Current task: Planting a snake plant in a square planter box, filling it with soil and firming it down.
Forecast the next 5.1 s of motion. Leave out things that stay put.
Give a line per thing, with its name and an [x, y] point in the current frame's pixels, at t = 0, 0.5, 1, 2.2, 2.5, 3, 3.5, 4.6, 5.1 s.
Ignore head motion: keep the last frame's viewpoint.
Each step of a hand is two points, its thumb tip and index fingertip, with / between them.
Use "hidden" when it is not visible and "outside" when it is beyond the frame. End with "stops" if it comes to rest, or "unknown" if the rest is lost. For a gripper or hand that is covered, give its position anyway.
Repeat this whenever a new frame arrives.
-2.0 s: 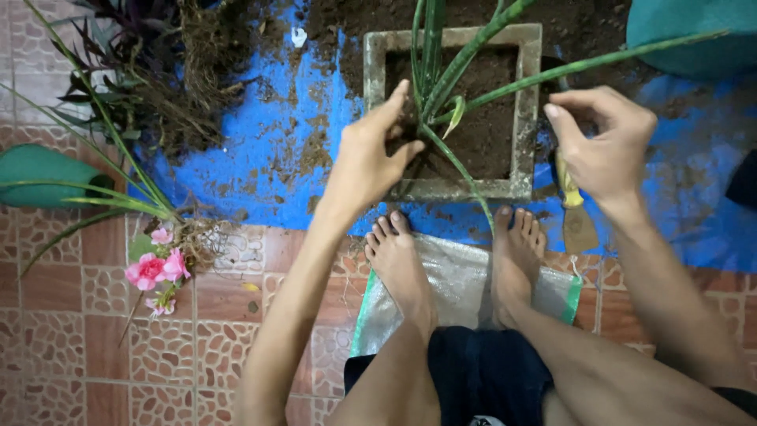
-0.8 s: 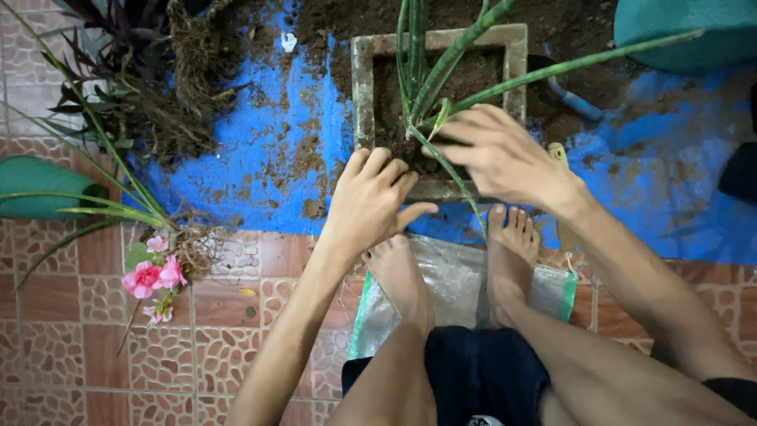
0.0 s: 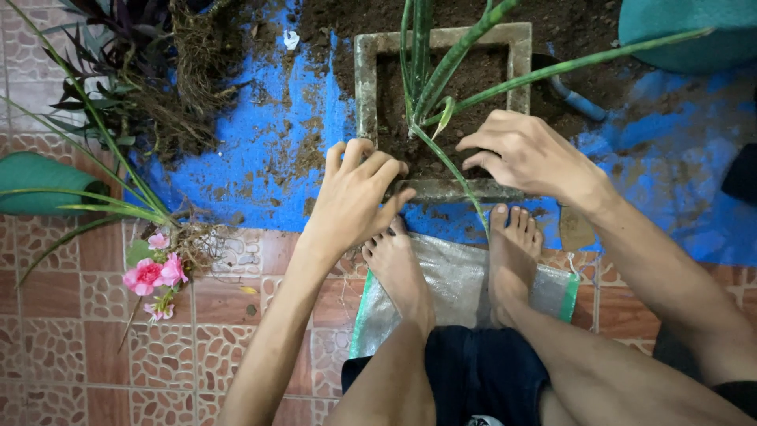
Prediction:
left hand: [408, 194]/[398, 176] [396, 189]/[395, 177] [408, 171]/[399, 163] [429, 180]/[405, 159] [450, 228]/[445, 182] [400, 199]/[367, 136] [363, 200]/[357, 122] [346, 37]/[350, 39] [320, 60]/[305, 27]
right hand: [467, 158]/[463, 148] [450, 158]/[453, 150] [451, 154]/[449, 151] [476, 146]/[468, 145] [551, 94]/[551, 85] [568, 185]/[589, 146] [567, 111]/[560, 53] [459, 73]/[458, 63] [491, 39]/[500, 27]

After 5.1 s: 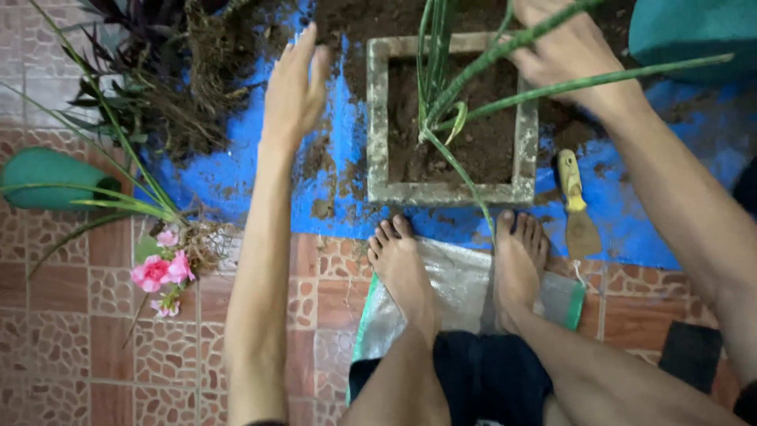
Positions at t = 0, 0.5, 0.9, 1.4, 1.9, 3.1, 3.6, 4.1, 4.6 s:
blue-handled garden trowel: [569, 93] [569, 93] [569, 93] [569, 93] [599, 77] [609, 90] [638, 93] [550, 77] [620, 59]
left hand: [332, 62]/[319, 30] [389, 198]/[375, 138] [458, 247]/[456, 190] [334, 174]/[305, 188] [326, 173]/[321, 171] [336, 161]/[334, 137] [455, 231]/[456, 201] [466, 240]/[477, 213] [424, 215]/[416, 188]
right hand: [502, 46]/[512, 34] [510, 211]/[522, 142] [495, 231]/[510, 177] [618, 120]/[623, 99] [616, 112]/[623, 111] [647, 123]/[643, 110] [668, 119]/[657, 135] [553, 100]/[551, 95] [642, 67]/[633, 102]

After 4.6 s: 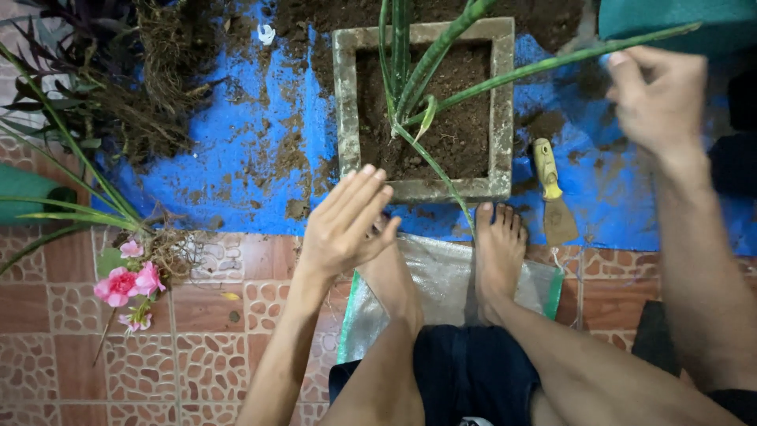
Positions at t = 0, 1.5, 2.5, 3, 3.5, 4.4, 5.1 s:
blue-handled garden trowel: [591, 50] [526, 12] [495, 32] [560, 115] [536, 152] [521, 119] [628, 134]
left hand: [401, 214]/[392, 188] [278, 145]/[278, 118] [373, 73]/[382, 41] [358, 122]/[363, 97] [296, 133]/[311, 106] [418, 211]/[415, 186] [296, 171]/[291, 167]
right hand: [613, 55]/[605, 90] [577, 8]/[569, 8] [549, 48]/[548, 26] [577, 141]/[573, 136] [558, 153]/[555, 147] [561, 166]/[564, 136] [690, 178]/[672, 159]

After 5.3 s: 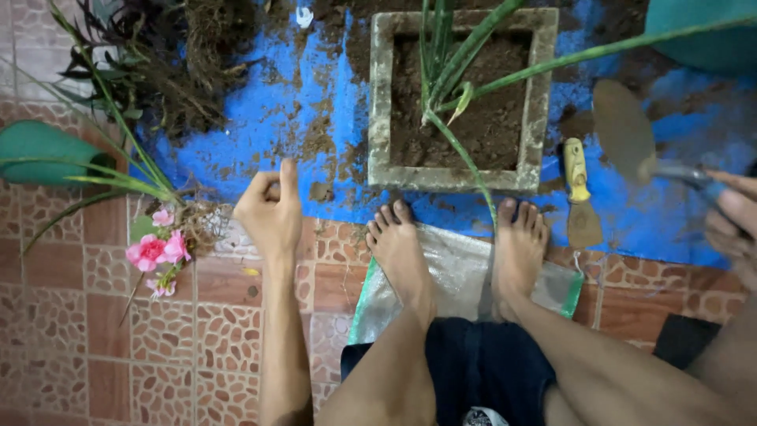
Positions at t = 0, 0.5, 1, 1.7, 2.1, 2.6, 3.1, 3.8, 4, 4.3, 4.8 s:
blue-handled garden trowel: [641, 156] [618, 79] [597, 8] [665, 135] [546, 192] [445, 171] [442, 161] [440, 172] [439, 169] [452, 178] [639, 162]
left hand: [287, 162]/[293, 185] [290, 169]/[299, 171] [295, 162]/[301, 156] [337, 160]/[353, 129] [344, 165]/[358, 122] [370, 123]/[385, 96] [370, 116]/[381, 91] [364, 118]/[382, 96] [360, 111]/[378, 84] [389, 101]/[392, 64] [449, 173]/[438, 134]
right hand: [509, 229]/[510, 209] [539, 22]/[557, 37] [622, 21]/[616, 18] [517, 233]/[512, 203] [633, 212]/[612, 183] [510, 179]/[487, 168] [510, 170]/[484, 162] [513, 173]/[485, 163] [517, 174]/[489, 167] [537, 180]/[507, 171] [512, 197]/[534, 194]

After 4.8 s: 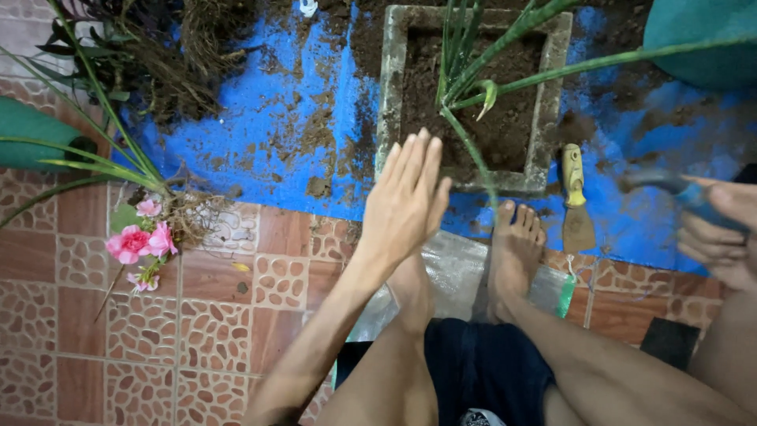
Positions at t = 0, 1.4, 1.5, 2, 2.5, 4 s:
blue-handled garden trowel: [633, 180] [592, 84] stops
left hand: [452, 183]/[444, 143] [448, 173]/[439, 80] [447, 177]/[443, 80] [478, 200]/[462, 155] [450, 222]/[452, 184] [435, 178]/[413, 126]
right hand: [507, 207]/[526, 205] [491, 180]/[481, 143] [479, 180]/[471, 141] [478, 184]/[476, 123] [492, 211]/[495, 190] [517, 170]/[534, 107]

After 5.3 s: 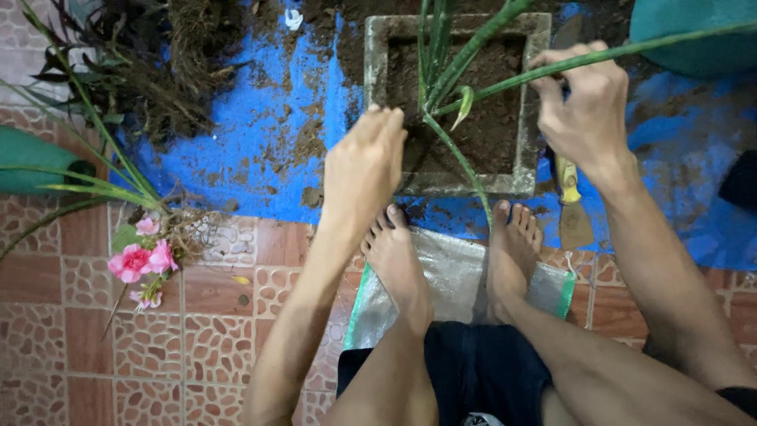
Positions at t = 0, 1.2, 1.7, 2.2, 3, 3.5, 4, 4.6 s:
blue-handled garden trowel: [570, 35] [570, 35] [576, 75] [528, 2] [602, 29] [546, 51] [580, 50] [622, 56]
left hand: [400, 134]/[398, 121] [423, 221]/[422, 177] [391, 157]/[359, 106] [293, 119]/[320, 149] [303, 111]/[335, 123] [302, 113]/[334, 125] [378, 138]/[377, 158] [484, 134]/[484, 116]
right hand: [537, 73]/[536, 69] [494, 132]/[501, 81] [560, 112]/[576, 115] [530, 20]/[539, 38] [645, 67]/[666, 37] [599, 108]/[612, 55] [618, 112]/[627, 62] [657, 116]/[685, 72]

